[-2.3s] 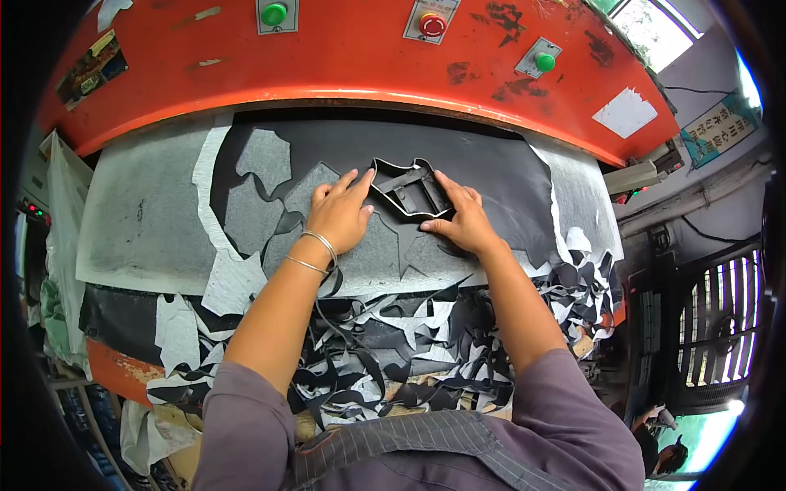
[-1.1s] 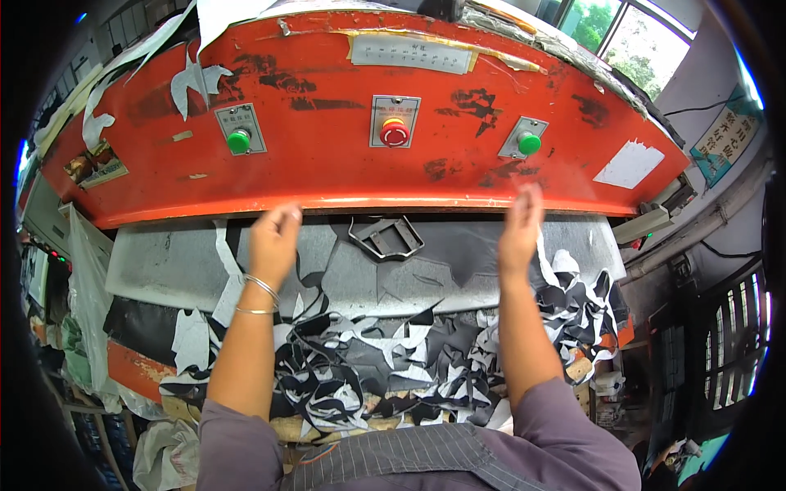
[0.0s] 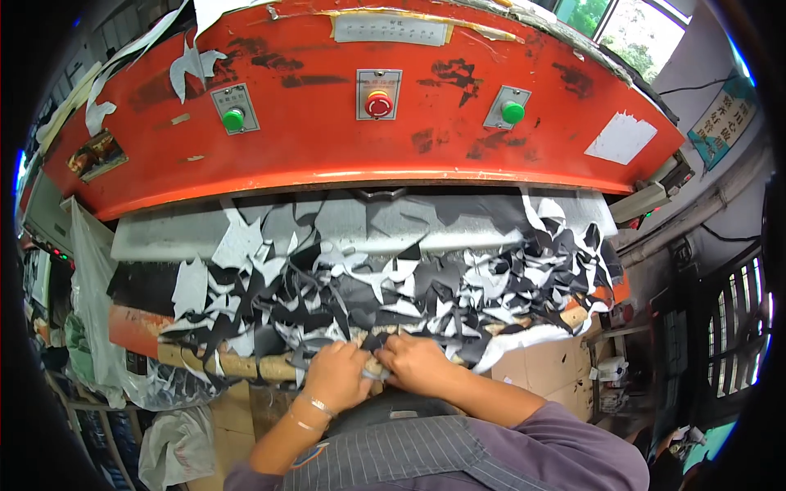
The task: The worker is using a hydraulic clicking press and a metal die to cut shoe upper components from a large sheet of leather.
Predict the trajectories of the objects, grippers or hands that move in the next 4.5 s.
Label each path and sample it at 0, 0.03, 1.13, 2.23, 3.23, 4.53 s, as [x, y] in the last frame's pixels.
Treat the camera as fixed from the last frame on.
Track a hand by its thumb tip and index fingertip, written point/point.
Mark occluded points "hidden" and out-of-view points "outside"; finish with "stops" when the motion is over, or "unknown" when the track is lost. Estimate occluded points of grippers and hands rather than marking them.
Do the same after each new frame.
metal cutting die: [381, 194] [381, 194] [382, 232] [361, 170] [349, 159] hidden
sliding press table with grey cutting board: [366, 252] [363, 247] [334, 219] [334, 219] [334, 219] [352, 246]
left hand: [370, 376]/[366, 356] [371, 377]/[365, 357] [360, 208]/[372, 200] [299, 243]/[289, 229] [314, 166]/[301, 136] [313, 279]/[301, 287]
right hand: [391, 372]/[383, 354] [392, 374]/[381, 354] [366, 203]/[367, 173] [371, 148]/[382, 154] [369, 169]/[369, 135] [386, 387]/[386, 360]

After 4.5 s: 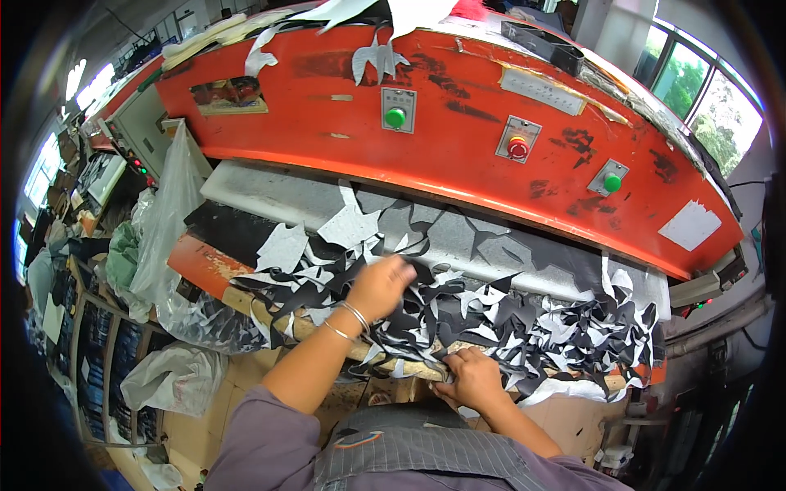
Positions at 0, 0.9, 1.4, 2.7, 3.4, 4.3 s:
metal cutting die: hidden [468, 174] [470, 187] [522, 220] [524, 215] [519, 214]
left hand: [413, 271]/[397, 276] [355, 234]/[346, 220] [426, 227]/[410, 202] [408, 251]/[388, 238] [492, 219]/[491, 192] [494, 225]/[488, 192]
right hand: [439, 386]/[448, 362] [493, 202]/[486, 160] [482, 207]/[479, 193] [531, 242]/[525, 227] [518, 206]/[507, 194] [520, 239]/[528, 222]

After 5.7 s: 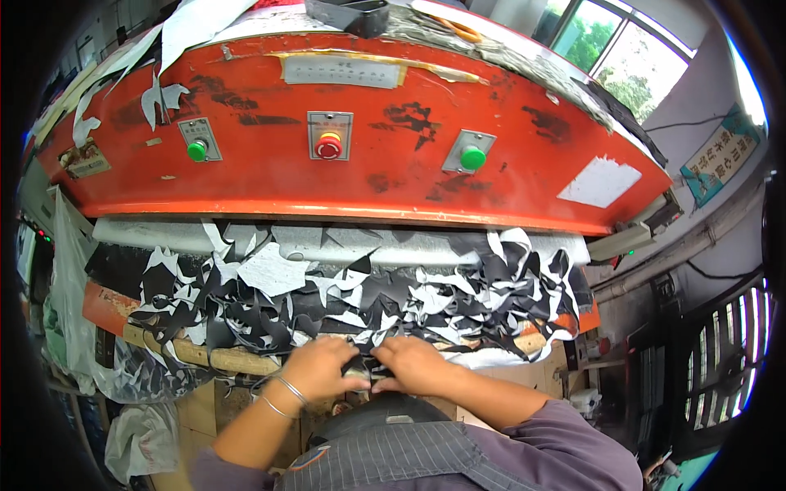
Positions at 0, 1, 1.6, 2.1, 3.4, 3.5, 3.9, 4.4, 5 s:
metal cutting die: hidden [376, 171] [393, 244] [429, 192] [430, 214] [430, 214] [430, 214] [430, 214] [421, 181]
sliding press table with grey cutting board: [350, 260] [355, 258] [355, 258] [355, 258] [355, 258] [355, 258] [354, 260] [366, 257] [387, 242]
pale-backed cut leather piece: hidden hidden hidden [355, 276] [342, 257] stops
left hand: [362, 384]/[354, 354] [371, 227]/[367, 208] [388, 250]/[383, 234] [366, 233]/[353, 200] [254, 123]/[261, 125] [214, 111]/[219, 116] [358, 356]/[346, 339] [362, 367]/[364, 358] [413, 240]/[408, 212]
right hand: [378, 385]/[376, 355] [371, 188]/[382, 171] [393, 248]/[387, 243] [416, 194]/[433, 190] [461, 173]/[483, 146] [457, 140]/[478, 126] [390, 367]/[399, 341] [394, 360]/[397, 351] [416, 188]/[426, 177]

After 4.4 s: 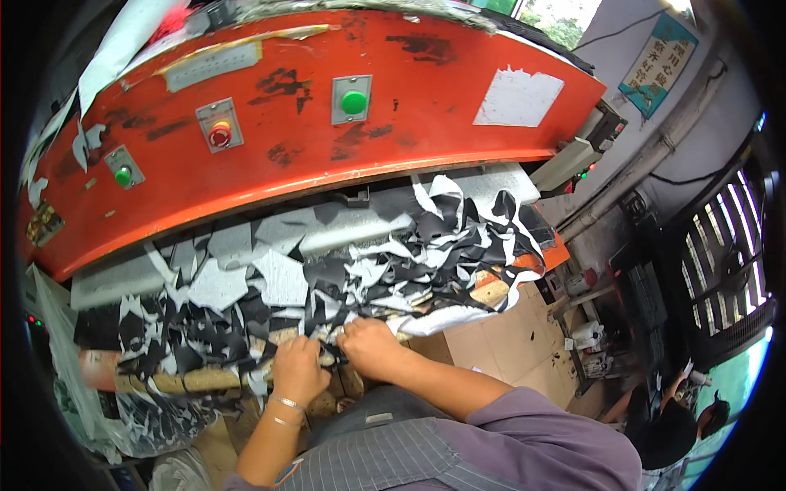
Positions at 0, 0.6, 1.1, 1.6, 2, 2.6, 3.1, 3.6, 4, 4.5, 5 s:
metal cutting die: [354, 196] [339, 168] [372, 203] [374, 176] [383, 185] [385, 193] [393, 190] stops
black cut leather piece: hidden hidden [350, 212] [326, 204] [305, 242] stops
left hand: [318, 367]/[316, 358] [338, 229]/[329, 203] [338, 198]/[338, 199] [325, 193]/[325, 204] [312, 200]/[294, 179] [355, 206]/[344, 171] [364, 209]/[354, 176] [366, 207]/[355, 174] [365, 208]/[353, 175] [366, 209]/[354, 174] [374, 218]/[362, 183]
right hand: [349, 353]/[349, 343] [331, 177]/[341, 163] [367, 201]/[375, 191] [360, 178]/[382, 172] [409, 208]/[413, 165] [370, 185]/[368, 185] [409, 182]/[416, 187] [411, 217]/[423, 173] [409, 216]/[422, 173] [407, 216]/[419, 178] [412, 224]/[424, 187]

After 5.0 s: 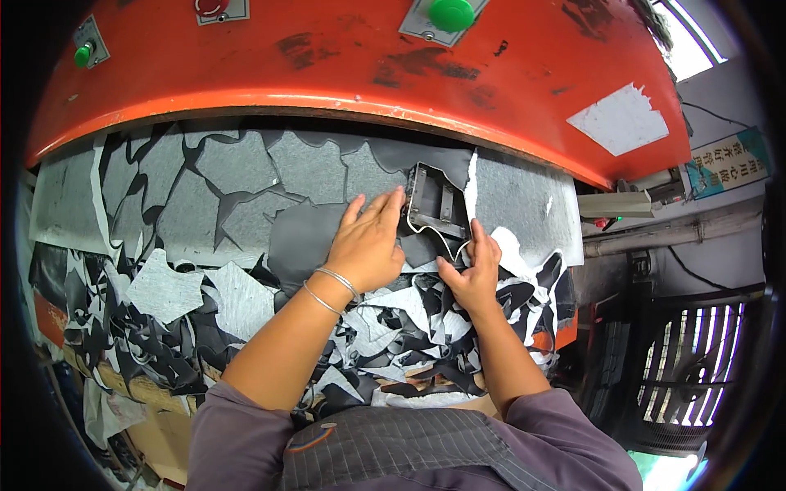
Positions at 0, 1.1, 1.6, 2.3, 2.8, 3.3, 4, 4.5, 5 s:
metal cutting die: [437, 206] [451, 197] [450, 241] hidden hidden hidden [476, 210] [447, 350] [386, 370]
sliding press table with grey cutting board: [301, 233] [301, 233] [301, 233] [301, 233] [301, 233] [292, 216] [278, 204] stops
pale-backed cut leather piece: [163, 288] [163, 288] [163, 288] [163, 288] [163, 288] [163, 288] [163, 288] [163, 288] [149, 310]
black cut leather piece: [302, 243] [302, 243] [302, 243] [302, 243] [302, 243] [302, 243] [302, 243] [302, 243] [318, 257]
pale-backed cut leather piece: hidden hidden hidden hidden hidden hidden hidden [405, 365] [201, 324]
left hand: [394, 248]/[394, 188] [390, 234]/[394, 181] [86, 159]/[84, 142] [166, 348]/[134, 319] [173, 371]/[146, 344] [331, 422]/[309, 414] [409, 302]/[409, 252] [401, 356]/[387, 358] [187, 331]/[172, 324]
right hand: [438, 264]/[475, 223] [440, 251]/[485, 212] [464, 275]/[502, 229] [370, 409]/[390, 396] [373, 414]/[389, 390] [371, 406]/[379, 393] [485, 201]/[470, 187] [446, 403]/[427, 358] [345, 309]/[328, 269]

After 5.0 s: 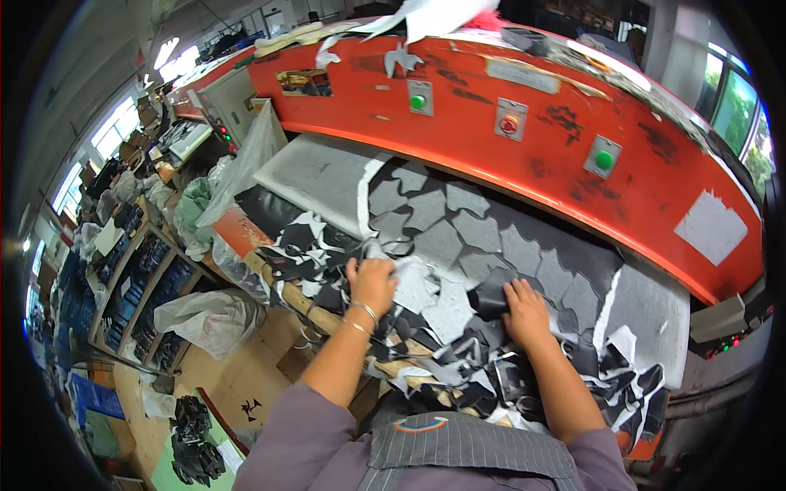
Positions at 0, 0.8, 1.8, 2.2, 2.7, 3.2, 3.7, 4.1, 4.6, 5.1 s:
metal cutting die: [513, 378] [513, 378] [513, 378] [513, 378] [513, 378] [513, 378] [513, 378] [513, 378] [508, 356] [392, 191]
large black leather sheet: [491, 233] [491, 233] [491, 233] [491, 233] [461, 228] [485, 232] [477, 234] [475, 240] [469, 234] [469, 234]
pale-backed cut leather piece: [375, 258] [318, 226] [257, 329] outside hidden hidden hidden hidden hidden hidden
left hand: [397, 281]/[391, 271] [304, 230]/[296, 215] [244, 347]/[244, 332] [199, 483]/outside [271, 261]/[269, 254] [384, 240]/[378, 234] [326, 292]/[323, 294] [320, 239]/[323, 233] [357, 195]/[362, 189] [351, 192]/[354, 170]
right hand: [504, 318]/[508, 285] [439, 307]/[454, 307] [370, 328]/[365, 312] [412, 274]/[408, 262] [548, 273]/[576, 268] [581, 301]/[590, 301] [604, 338]/[606, 329] [557, 362]/[566, 350] [531, 349]/[535, 350] [409, 187]/[417, 195]

